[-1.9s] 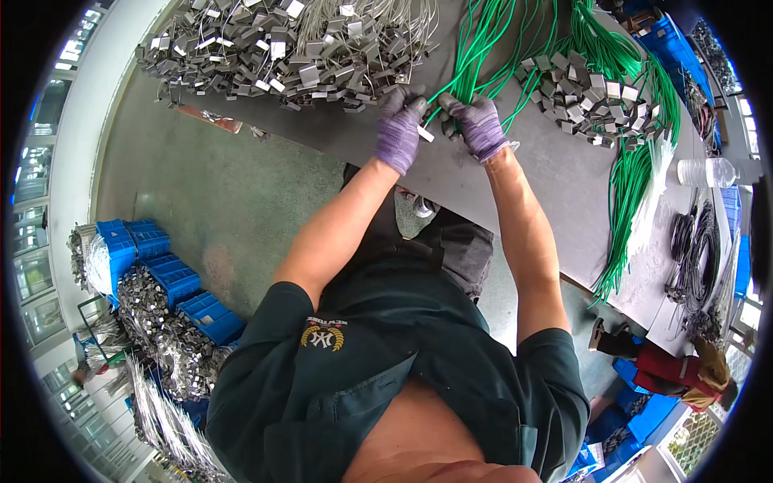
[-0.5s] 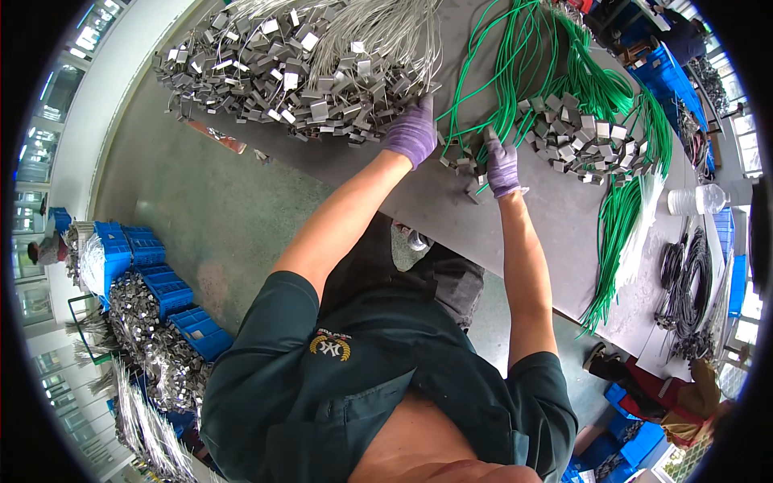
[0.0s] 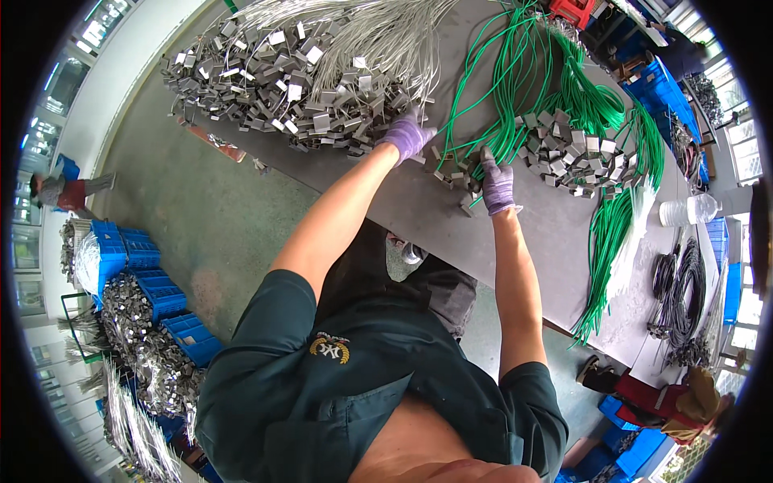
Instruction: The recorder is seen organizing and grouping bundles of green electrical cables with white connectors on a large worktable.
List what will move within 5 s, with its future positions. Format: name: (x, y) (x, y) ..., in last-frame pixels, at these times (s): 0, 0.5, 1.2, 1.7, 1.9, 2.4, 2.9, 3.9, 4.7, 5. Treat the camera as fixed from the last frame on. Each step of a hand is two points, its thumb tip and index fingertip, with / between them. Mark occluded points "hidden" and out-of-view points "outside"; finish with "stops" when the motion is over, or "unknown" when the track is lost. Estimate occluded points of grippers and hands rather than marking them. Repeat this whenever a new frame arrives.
bunch of green cable sleeves: (507, 97) (501, 92) (491, 90) (496, 86) (488, 81) (472, 92) (465, 95) (461, 106) (480, 102) (475, 103)
pair of silver wires with metal connectors: (423, 103) (393, 130) (393, 169) (380, 141) (344, 202) (339, 238) (335, 248) (338, 252) (353, 217) (351, 220)
left hand: (434, 132)/(420, 111) (393, 165)/(389, 162) (394, 197)/(394, 200) (370, 164)/(365, 165) (311, 275)/(309, 271) (284, 364)/(284, 360) (275, 373)/(277, 369) (289, 331)/(292, 328) (300, 288)/(302, 290) (300, 288)/(302, 291)
right hand: (487, 149)/(475, 159) (465, 132)/(458, 135) (444, 127)/(437, 132) (449, 128)/(442, 133) (421, 128)/(413, 127) (400, 137)/(392, 138) (392, 147)/(387, 146) (399, 141)/(391, 149) (445, 112)/(435, 116) (435, 118)/(426, 123)

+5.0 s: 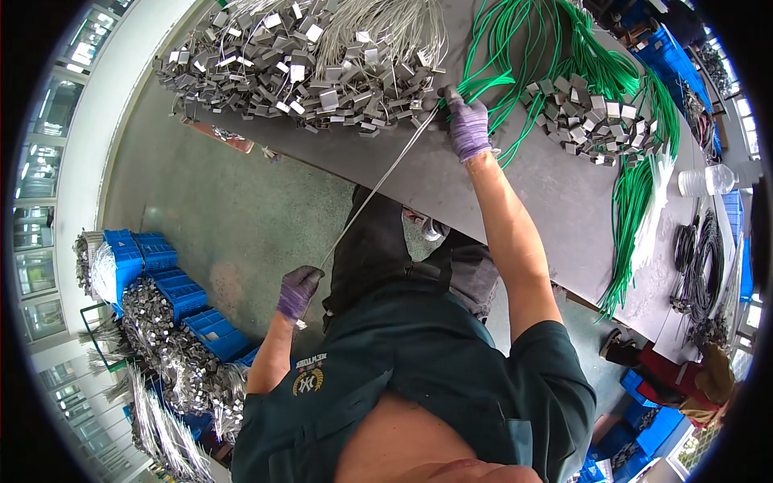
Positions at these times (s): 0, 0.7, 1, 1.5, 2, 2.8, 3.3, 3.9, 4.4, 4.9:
bunch of green cable sleeves: (489, 70) (490, 69) (492, 78) (475, 80) (461, 75) (448, 77) (453, 71) (456, 64) (447, 64) (435, 65)
pair of silver wires with metal connectors: (368, 199) (373, 195) (376, 196) (374, 206) (365, 205) (354, 210) (347, 206) (346, 204) (361, 209) (364, 208)
left hand: (320, 274)/(323, 276) (322, 274)/(324, 275) (327, 272)/(330, 274) (336, 263)/(340, 268) (346, 237)/(351, 240) (347, 228)/(352, 231) (334, 234)/(341, 235) (332, 243)/(340, 245) (355, 235)/(355, 231) (361, 232)/(363, 224)
right hand: (449, 87)/(440, 93) (451, 93)/(443, 99) (459, 95)/(444, 100) (449, 110)/(432, 109) (417, 116)/(410, 125) (397, 127)/(399, 137) (401, 115)/(401, 120) (412, 106)/(408, 111) (397, 118)/(399, 120) (387, 131)/(391, 135)

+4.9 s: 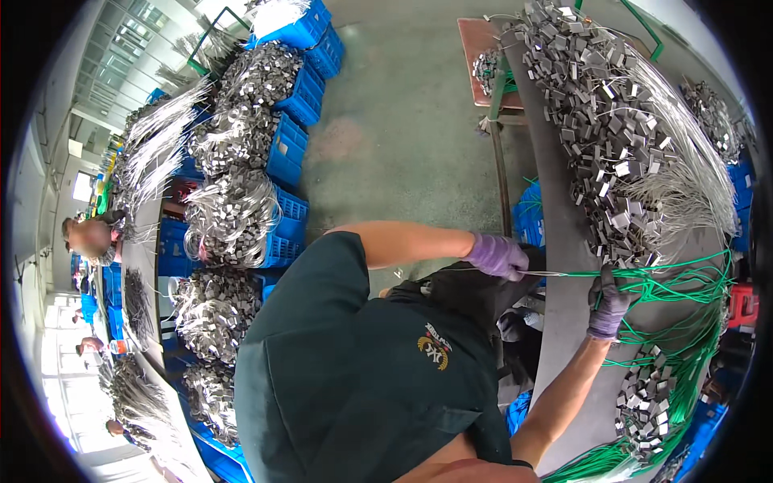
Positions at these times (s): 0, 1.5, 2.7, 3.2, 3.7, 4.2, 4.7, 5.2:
bunch of green cable sleeves: (664, 285) (626, 287) (606, 290) (606, 290) (601, 285) (573, 285) (582, 303) (630, 305)
pair of silver wires with metal connectors: (531, 273) (505, 254) (472, 271) (466, 273) (466, 261) (456, 276) hidden hidden
left hand: (511, 281)/(515, 277) (501, 256)/(494, 256) (454, 278)/(452, 279) (442, 275)/(442, 277) (460, 239)/(456, 257) (481, 231)/(490, 263) (467, 273)/(483, 271) (436, 139)/(453, 117)
right hand: (605, 268)/(601, 270) (558, 264)/(552, 265) (540, 272)/(535, 275) (547, 275)/(542, 275) (531, 268)/(525, 270) (483, 275)/(479, 277) (503, 289)/(500, 283) (586, 335)/(580, 330)

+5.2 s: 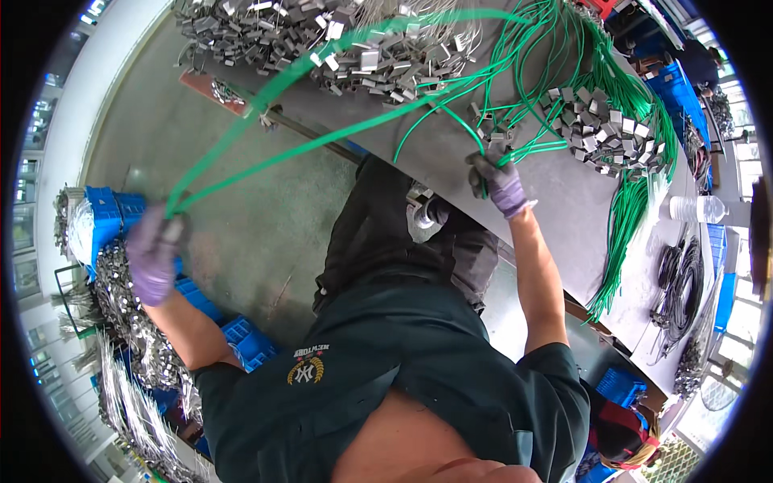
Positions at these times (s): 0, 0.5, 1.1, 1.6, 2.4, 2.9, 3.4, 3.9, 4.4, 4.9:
bunch of green cable sleeves: (465, 103) (544, 108) (588, 108) (544, 104) (568, 127) (516, 97) (529, 141) (514, 137) (555, 157) (518, 126)
left hand: (179, 218)/(174, 190) (281, 137)/(281, 136) unknown
right hand: (479, 161)/(472, 164) (570, 218)/(558, 218) (564, 218)/(556, 217) (561, 231)/(552, 235) (598, 245)/(587, 238) (491, 223)/(488, 222) (493, 204)/(483, 207) (459, 196)/(448, 204) (501, 259)/(498, 263) (533, 310)/(532, 316)

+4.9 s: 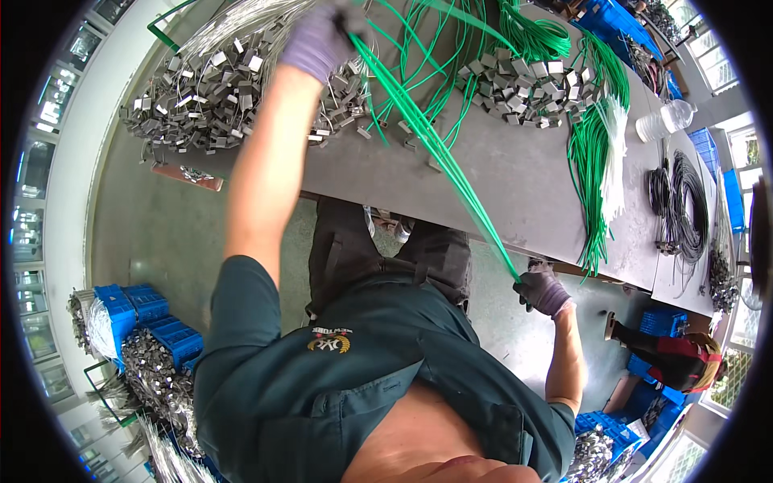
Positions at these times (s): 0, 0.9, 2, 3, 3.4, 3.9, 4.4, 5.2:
bunch of green cable sleeves: (417, 121) (416, 82) (412, 48) (396, 46) (383, 32) (378, 47) (387, 57) (401, 47)
pair of silver wires with metal connectors: hidden hidden hidden (335, 126) (315, 164) (318, 245) (309, 237) (325, 203)
right hand: (518, 286)/(520, 293) (461, 185)/(455, 186) (431, 108)/(425, 111) (406, 108)/(400, 110) (349, 97)/(341, 103) (339, 108)/(335, 111) (333, 121)/(327, 125) (376, 70)/(372, 73)

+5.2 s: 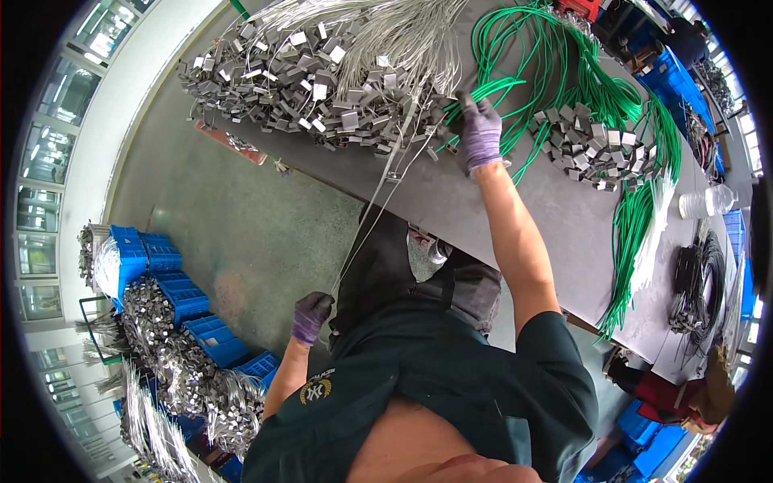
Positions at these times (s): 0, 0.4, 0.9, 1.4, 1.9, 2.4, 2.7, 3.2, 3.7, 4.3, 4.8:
bunch of green cable sleeves: (489, 78) (490, 73) (492, 72) (492, 73) (490, 71) (493, 77) (485, 78) (470, 100) (457, 115) (449, 122) (451, 106)
pair of silver wires with metal connectors: (374, 211) (389, 221) (384, 214) (384, 211) (387, 211) (387, 212) (387, 220) (374, 230) (357, 261) (346, 271) (342, 266)
left hand: (330, 299)/(331, 303) (331, 302)/(331, 304) (331, 298)/(330, 301) (330, 298)/(330, 301) (335, 296)/(336, 298) (336, 296)/(337, 299) (339, 295)/(339, 299) (341, 289)/(342, 293) (344, 284)/(346, 288) (346, 278)/(349, 278) (338, 280)/(344, 280)
right hand: (460, 95)/(454, 96) (461, 86)/(456, 90) (473, 81)/(471, 86) (470, 82)/(468, 87) (472, 93)/(467, 102) (482, 87)/(475, 88) (459, 105)/(452, 103) (424, 146)/(421, 147) (418, 159)/(413, 163) (404, 171)/(405, 174) (413, 146)/(414, 149)

